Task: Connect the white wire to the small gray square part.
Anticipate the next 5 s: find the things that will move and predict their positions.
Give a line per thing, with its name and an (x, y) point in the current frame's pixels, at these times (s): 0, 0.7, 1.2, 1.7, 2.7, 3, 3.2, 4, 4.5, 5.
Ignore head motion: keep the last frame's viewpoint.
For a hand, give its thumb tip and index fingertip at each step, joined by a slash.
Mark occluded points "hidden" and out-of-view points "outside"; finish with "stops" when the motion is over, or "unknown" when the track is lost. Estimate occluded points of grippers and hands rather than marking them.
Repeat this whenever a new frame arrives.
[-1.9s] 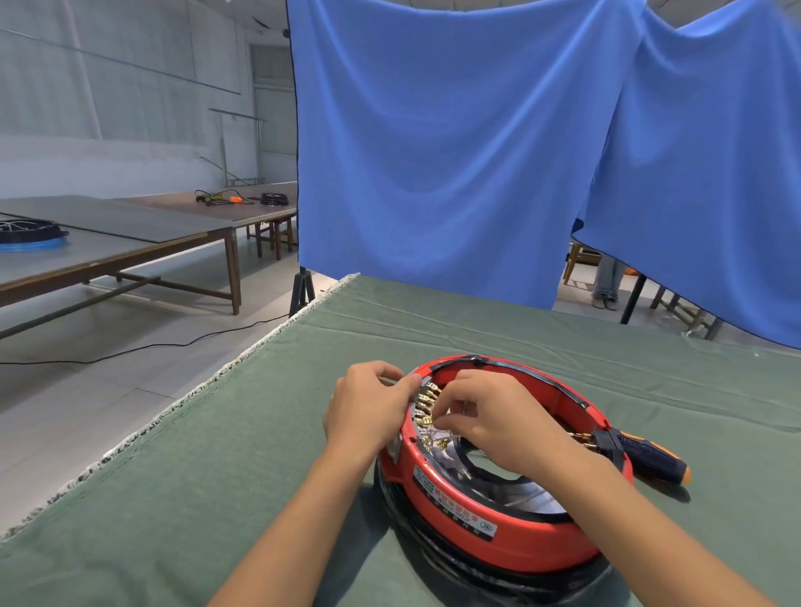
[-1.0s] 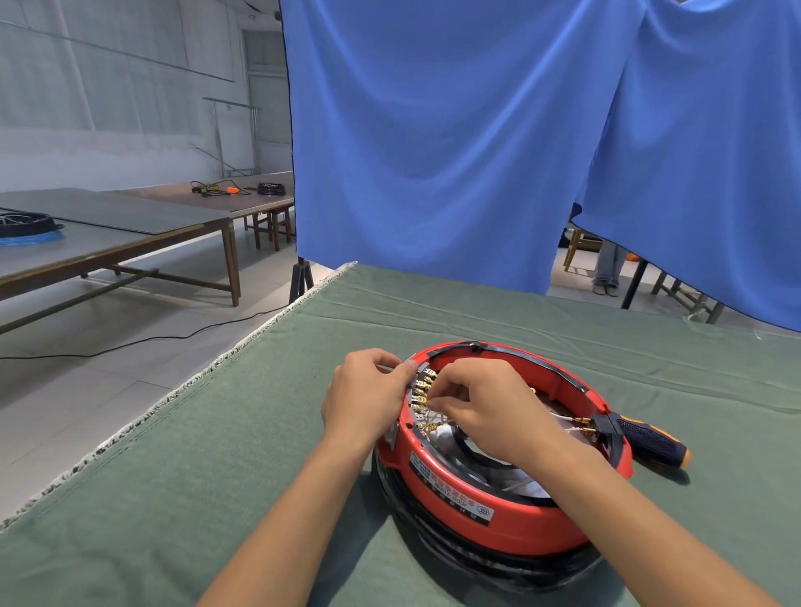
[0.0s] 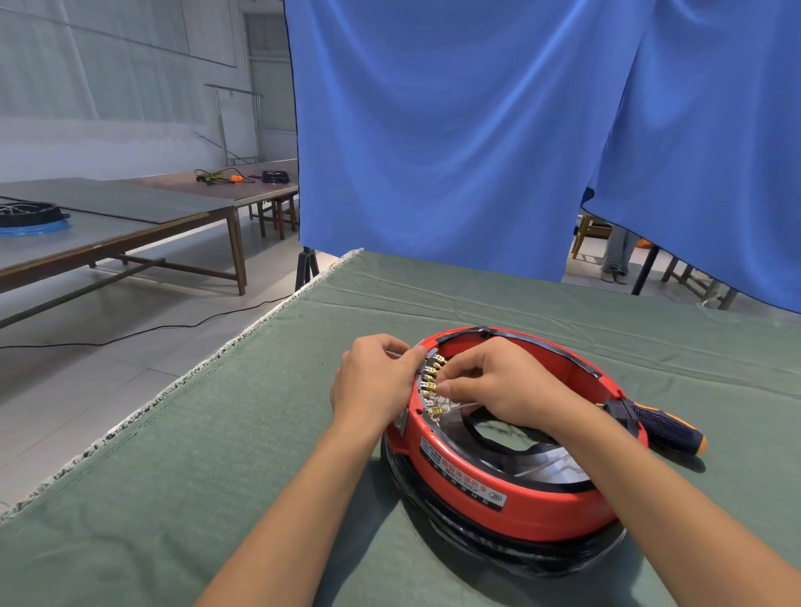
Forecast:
left hand: (423, 341)/(416, 352) (422, 337)/(413, 349) (420, 341)/(390, 380) (419, 342)/(395, 380) (414, 339)/(403, 380) (414, 339)/(401, 380) (421, 340)/(405, 379) (432, 359)/(402, 379) (432, 364)/(401, 378) (434, 356)/(404, 379)
right hand: (434, 388)/(433, 392) (426, 386)/(430, 390) (424, 384)/(429, 388) (428, 377)/(428, 382) (428, 385)/(426, 384) (427, 385)/(427, 385) (435, 375)/(435, 378) (437, 402)/(436, 395) (453, 399)/(446, 396) (442, 397)/(438, 397)

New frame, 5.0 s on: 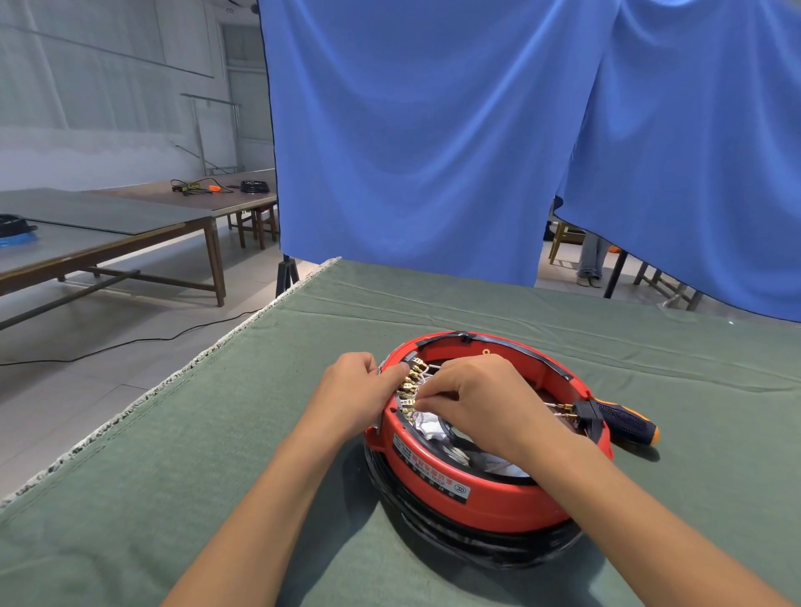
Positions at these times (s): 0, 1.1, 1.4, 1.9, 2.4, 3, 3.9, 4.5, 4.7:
right hand: (411, 398)/(408, 399) (405, 396)/(402, 397) (408, 376)/(409, 374) (405, 381)/(408, 383) (410, 384)/(408, 388) (413, 381)/(412, 387) (411, 381)/(411, 387) (406, 379)/(404, 381) (399, 376)/(399, 380)

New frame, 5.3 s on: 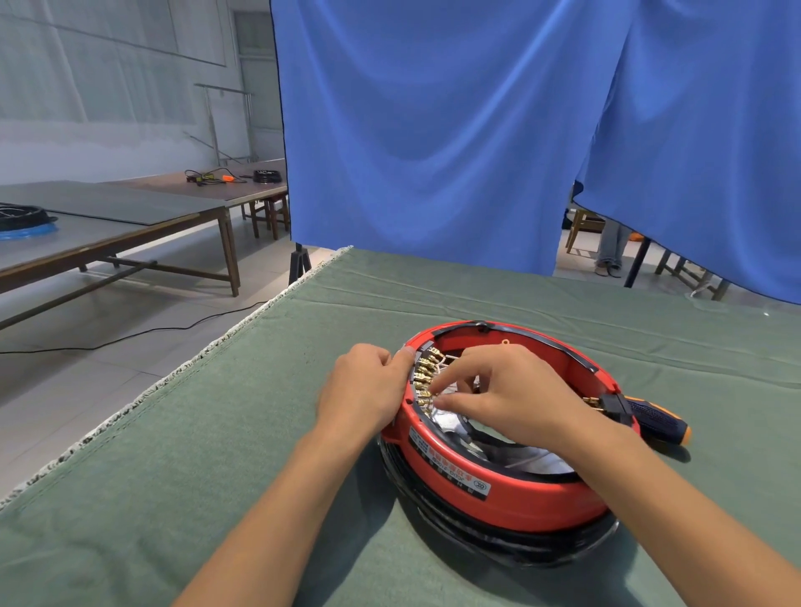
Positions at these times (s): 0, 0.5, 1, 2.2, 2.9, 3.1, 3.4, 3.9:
white wire with brass terminal: (432, 400) (430, 398) (429, 399) (439, 397) (455, 384) (452, 382) (451, 376) (472, 366)
round red and black appliance housing: (508, 442) (508, 442) (508, 442) (518, 444) (527, 434) (526, 434) (521, 432) (503, 411)
left hand: (411, 338)/(392, 384) (411, 341)/(384, 391) (411, 341)/(389, 392) (422, 351)/(385, 394) (416, 340)/(414, 355) (410, 337)/(407, 376) (413, 342)/(421, 367) unknown
right hand: (427, 396)/(426, 391) (425, 388)/(418, 388) (422, 388)/(413, 385) (433, 378)/(432, 379) (437, 358)/(440, 362) (436, 355)/(433, 359) (445, 355)/(439, 360) unknown

